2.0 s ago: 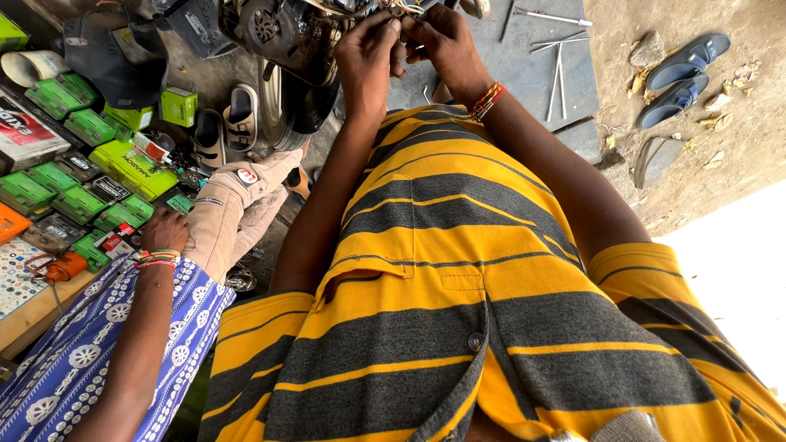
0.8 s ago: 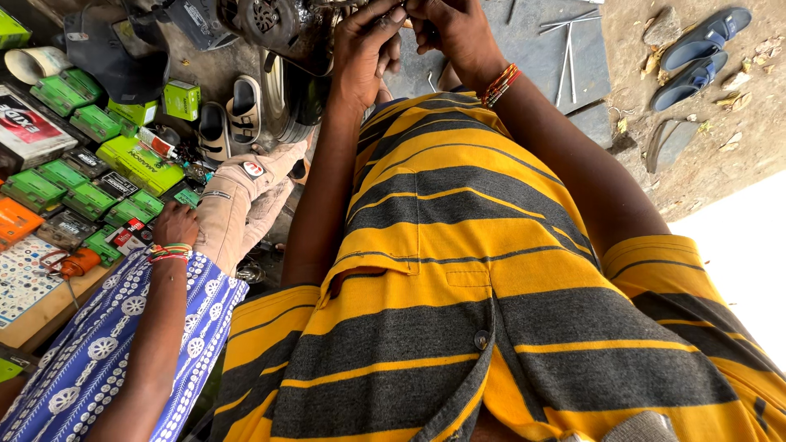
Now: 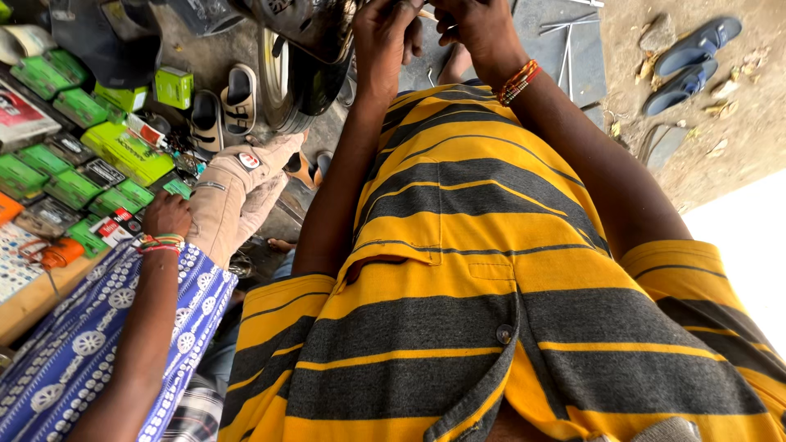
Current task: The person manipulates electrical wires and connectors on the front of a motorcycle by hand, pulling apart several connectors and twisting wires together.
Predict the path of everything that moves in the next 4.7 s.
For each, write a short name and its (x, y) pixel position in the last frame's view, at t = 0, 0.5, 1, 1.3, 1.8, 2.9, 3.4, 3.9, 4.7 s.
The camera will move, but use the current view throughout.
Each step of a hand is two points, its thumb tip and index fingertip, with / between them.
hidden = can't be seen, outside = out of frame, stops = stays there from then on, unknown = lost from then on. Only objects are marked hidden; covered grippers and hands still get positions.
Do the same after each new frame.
left hand: (411, 3)/(423, 7) (415, 1)/(421, 10) outside/(418, 20) (401, 2)/(414, 13) (413, 2)/(418, 20) (408, 9)/outside (424, 10)/outside (409, 3)/(399, 3) (412, 2)/(418, 8)
right hand: outside/(438, 14) outside/(435, 11) (437, 2)/(434, 20) outside/(435, 11) (437, 2)/(433, 18) (432, 7)/(425, 13) (440, 9)/(434, 15) (433, 2)/(438, 14) outside/(434, 13)

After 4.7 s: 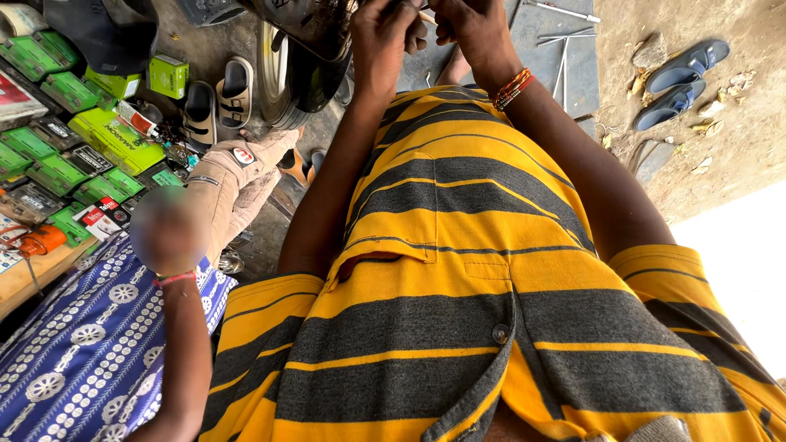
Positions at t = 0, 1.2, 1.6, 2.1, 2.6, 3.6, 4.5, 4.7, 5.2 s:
left hand: outside/(421, 6) (440, 6)/outside outside outside/(430, 20) outside/(428, 20) (429, 1)/(422, 33) (425, 1)/(426, 14) (408, 3)/outside outside
right hand: outside/(435, 12) outside outside outside outside/(436, 10) (439, 1)/(430, 10) outside outside outside/(425, 11)

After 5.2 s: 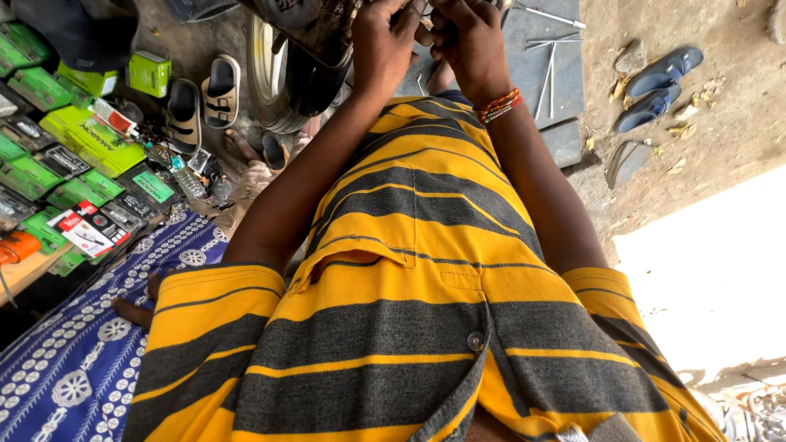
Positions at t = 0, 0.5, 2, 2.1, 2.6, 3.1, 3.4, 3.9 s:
left hand: (423, 3)/(430, 4) outside/(427, 7) outside/(412, 17) outside/(416, 12) outside/(416, 7) outside/(421, 10) outside/(415, 7) outside
right hand: outside/(440, 17) outside/(449, 11) (438, 10)/(436, 25) (436, 14)/(435, 24) (439, 13)/(436, 23) (440, 11)/(437, 24) (439, 7)/(434, 23) (438, 5)/(433, 21)

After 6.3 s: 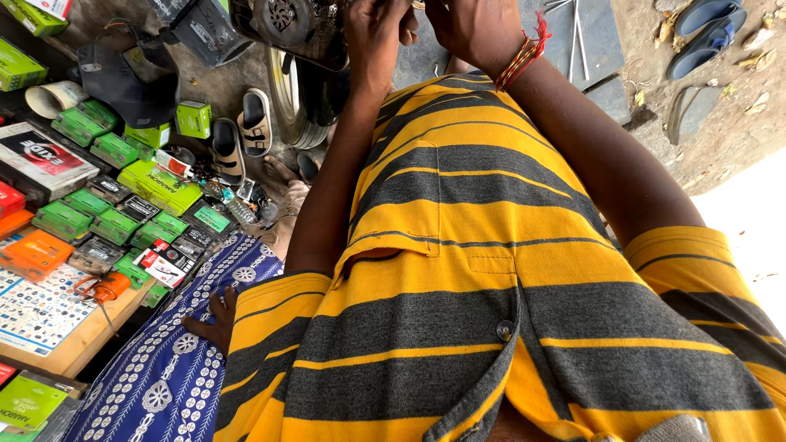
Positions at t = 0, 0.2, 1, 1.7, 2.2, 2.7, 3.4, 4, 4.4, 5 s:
left hand: outside/(413, 12) outside/(415, 8) (432, 3)/(429, 20) outside outside outside/(418, 5) outside (427, 2)/(414, 34) outside/(401, 21) outside/(405, 4)

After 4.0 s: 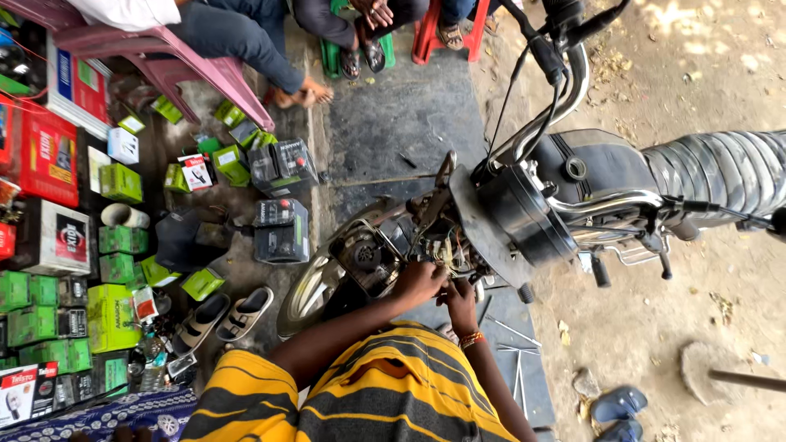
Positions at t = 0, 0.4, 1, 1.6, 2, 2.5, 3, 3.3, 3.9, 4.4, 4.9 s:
multicolored wire bundle with connectors: (446, 266) (454, 262) (448, 265) (444, 264) (446, 265) (446, 266) (442, 269) (431, 264) (432, 259) stops
left hand: (450, 274)/(435, 284) (449, 270)/(432, 274) (442, 266)/(438, 269) (441, 272)/(441, 274) (443, 270)/(439, 278) (438, 276)/(443, 273) (430, 274)/(435, 273) (425, 272)/(425, 273) (424, 267)/(429, 263) stops
right hand: (448, 282)/(444, 285) (450, 279)/(447, 285) (451, 279)/(447, 280) (451, 280)/(449, 278) (452, 280)/(447, 280) (454, 279)/(449, 280) (447, 277)/(442, 282) (437, 286)/(432, 281) (436, 267)/(433, 271) stops

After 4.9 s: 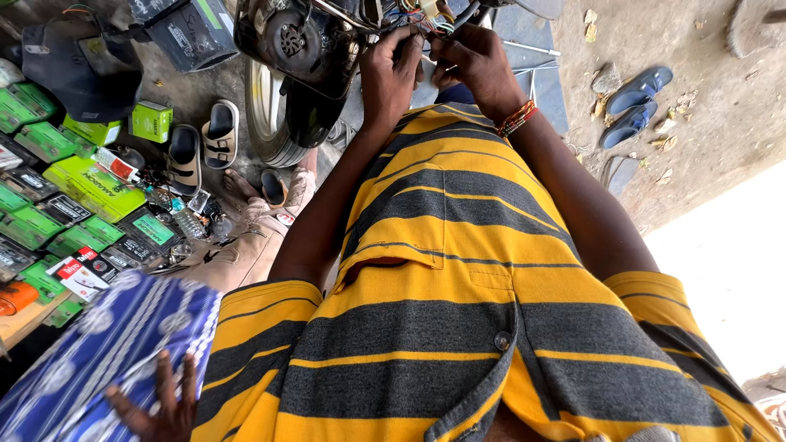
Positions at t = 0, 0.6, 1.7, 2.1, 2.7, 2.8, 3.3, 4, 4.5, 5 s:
left hand: (421, 42)/(425, 37) (424, 41)/(427, 37) (428, 43)/(426, 40) (432, 44)/(433, 45) (423, 36)/(426, 29) (425, 35)/(428, 29) (420, 37)/(423, 29) (420, 34)/(420, 27) (418, 28)/(417, 34) (420, 28)/(421, 20)
right hand: (441, 44)/(436, 53) (439, 45)/(438, 58) (443, 48)/(442, 59) (442, 46)/(441, 60) (443, 39)/(441, 51) (441, 39)/(441, 51) (443, 45)/(439, 51) (444, 32)/(437, 49) stops

